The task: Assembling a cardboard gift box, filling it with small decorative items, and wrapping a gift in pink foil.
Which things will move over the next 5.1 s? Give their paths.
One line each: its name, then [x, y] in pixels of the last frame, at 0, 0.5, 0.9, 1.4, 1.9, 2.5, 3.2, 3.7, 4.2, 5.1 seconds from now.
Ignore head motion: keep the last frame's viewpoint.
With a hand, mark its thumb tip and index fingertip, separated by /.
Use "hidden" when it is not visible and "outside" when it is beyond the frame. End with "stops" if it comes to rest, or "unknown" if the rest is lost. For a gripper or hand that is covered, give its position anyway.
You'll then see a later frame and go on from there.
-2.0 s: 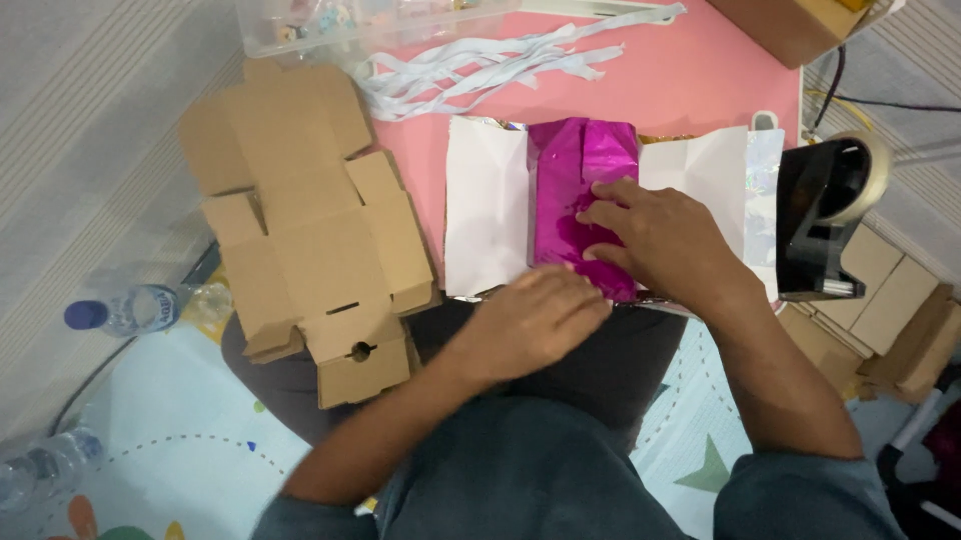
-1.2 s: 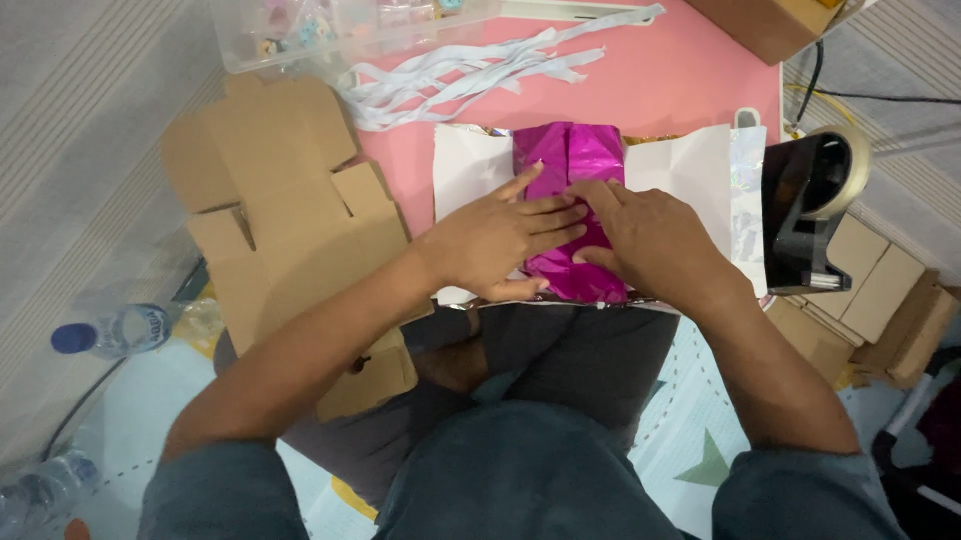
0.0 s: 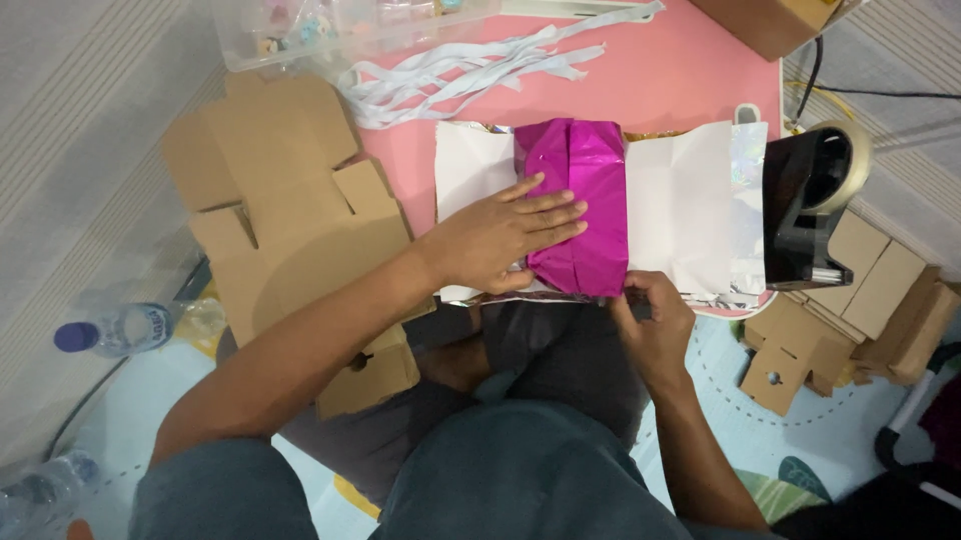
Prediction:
left hand: [529, 270]/[582, 227] [528, 270]/[584, 226] [531, 271]/[585, 226] [534, 281]/[584, 229] [538, 273]/[584, 227] [539, 275]/[583, 228] [542, 281]/[585, 226] [535, 290]/[583, 227] stops
right hand: [611, 285]/[623, 283] [603, 285]/[603, 290] [606, 288]/[610, 290] [634, 281]/[647, 269] [628, 277]/[642, 264] [610, 277]/[635, 267] [607, 284]/[633, 266] [617, 274]/[619, 248] [587, 283]/[590, 265] [549, 277]/[560, 278]

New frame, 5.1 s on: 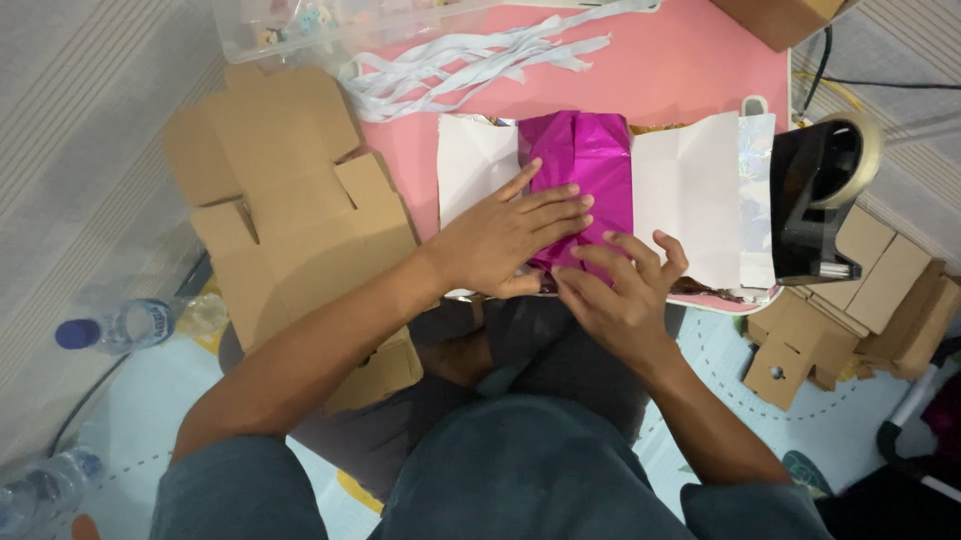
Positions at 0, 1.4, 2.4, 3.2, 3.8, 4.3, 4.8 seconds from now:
left hand: [538, 278]/[582, 223] [560, 266]/[589, 218] [569, 259]/[589, 217] stops
right hand: [552, 271]/[564, 272] [604, 279]/[596, 302] [599, 262]/[585, 280] [593, 262]/[579, 271] [618, 258]/[626, 238] [605, 255]/[613, 237] [591, 254]/[616, 240]

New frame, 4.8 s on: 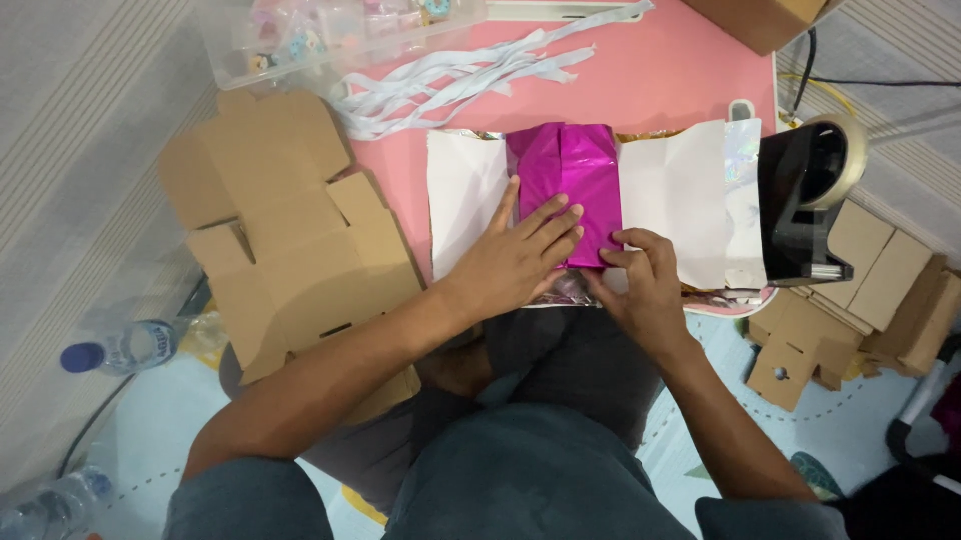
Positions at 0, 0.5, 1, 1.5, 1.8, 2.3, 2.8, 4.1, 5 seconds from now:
left hand: [567, 270]/[578, 231] [566, 270]/[578, 233] [563, 273]/[576, 228] [560, 274]/[576, 228] [561, 272]/[575, 229] [565, 269]/[575, 230] [562, 268]/[576, 229] [562, 278]/[576, 229] [557, 292]/[579, 229]
right hand: [582, 266]/[607, 252] [580, 270]/[608, 252] [580, 268]/[599, 257] [601, 285]/[597, 268] [594, 290]/[597, 269] [596, 279]/[598, 272] [596, 272]/[603, 271] [583, 268]/[594, 253] [584, 266]/[593, 253]

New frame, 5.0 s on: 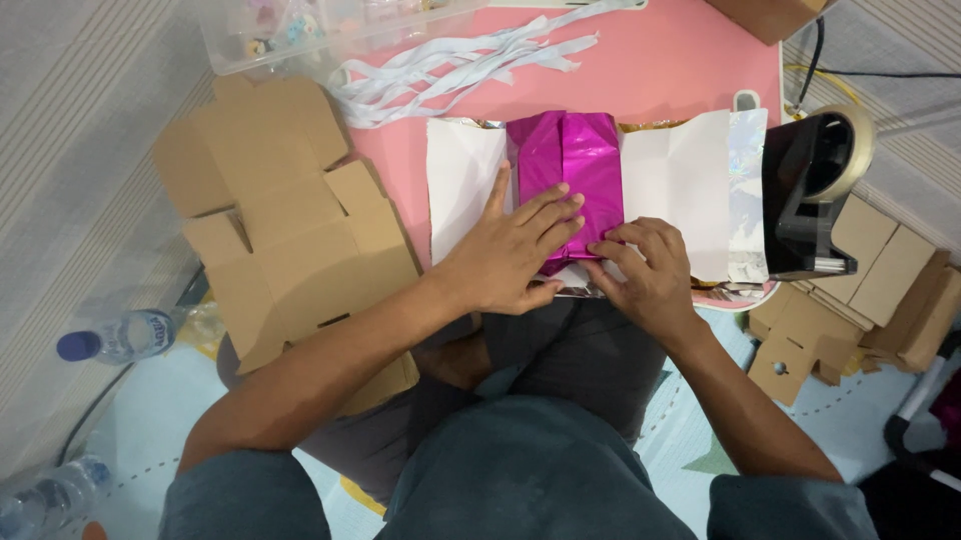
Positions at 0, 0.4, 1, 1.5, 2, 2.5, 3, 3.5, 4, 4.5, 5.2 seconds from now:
left hand: [558, 283]/[580, 220] [533, 265]/[581, 218] [528, 290]/[577, 221] [543, 273]/[577, 221] [538, 268]/[581, 217] [539, 266]/[575, 218] [541, 264]/[572, 222] [538, 263]/[577, 218] [537, 272]/[574, 221] [540, 253]/[579, 216] [543, 254]/[578, 217]
right hand: [584, 257]/[594, 244] [583, 258]/[594, 243] [584, 259]/[593, 244] [582, 259]/[593, 244] [580, 258]/[591, 245] [573, 268]/[576, 272] [574, 262]/[563, 265] [572, 265]/[564, 263] [573, 264]/[564, 263] [579, 261]/[580, 255] [580, 277]/[589, 244]

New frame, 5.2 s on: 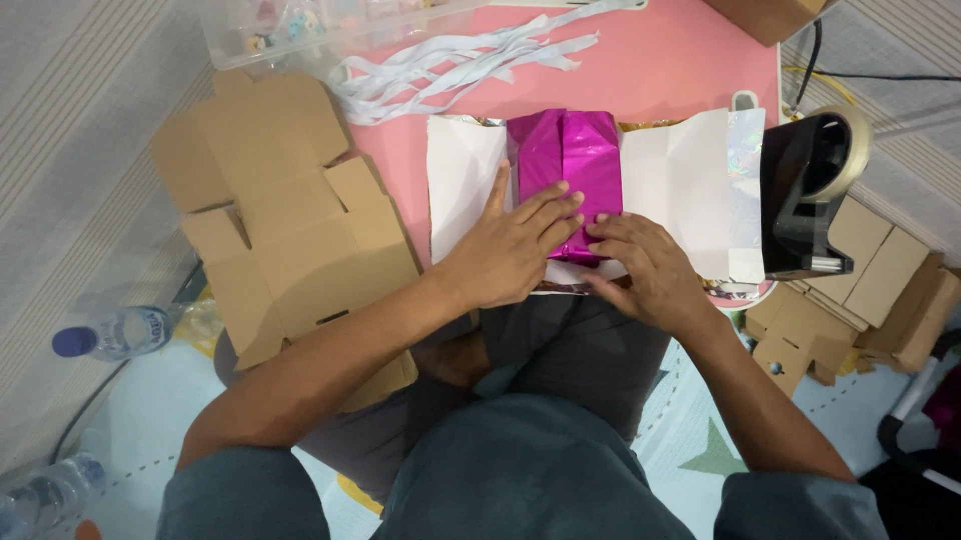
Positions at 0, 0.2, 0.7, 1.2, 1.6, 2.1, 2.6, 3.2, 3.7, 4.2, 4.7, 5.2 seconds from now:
right hand: [582, 275]/[592, 243] [581, 282]/[592, 246] [586, 281]/[583, 257] [587, 268]/[587, 257] [586, 264]/[590, 259] [588, 260]/[591, 258] [588, 255]/[604, 250] [586, 266]/[586, 252] [583, 258]/[587, 239] [582, 257]/[585, 229] [583, 258]/[586, 223] [590, 272]/[591, 234]

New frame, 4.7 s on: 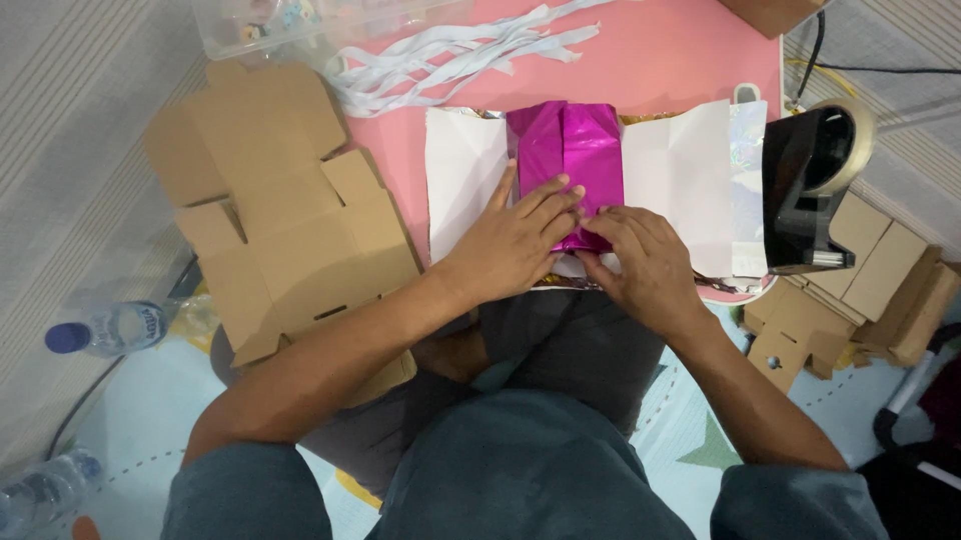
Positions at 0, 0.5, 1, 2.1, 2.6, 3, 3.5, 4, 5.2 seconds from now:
piece of clear tape: hidden hidden hidden hidden [814, 271] [653, 285] [581, 271] [584, 260] [586, 254]
right hand: [582, 251]/[586, 215] [590, 265]/[590, 227] [600, 252]/[595, 223] [859, 264]/[846, 263] [828, 282]/[816, 285] [657, 298]/[674, 261] [580, 279]/[606, 278] [579, 266]/[607, 273] [581, 257]/[635, 253]

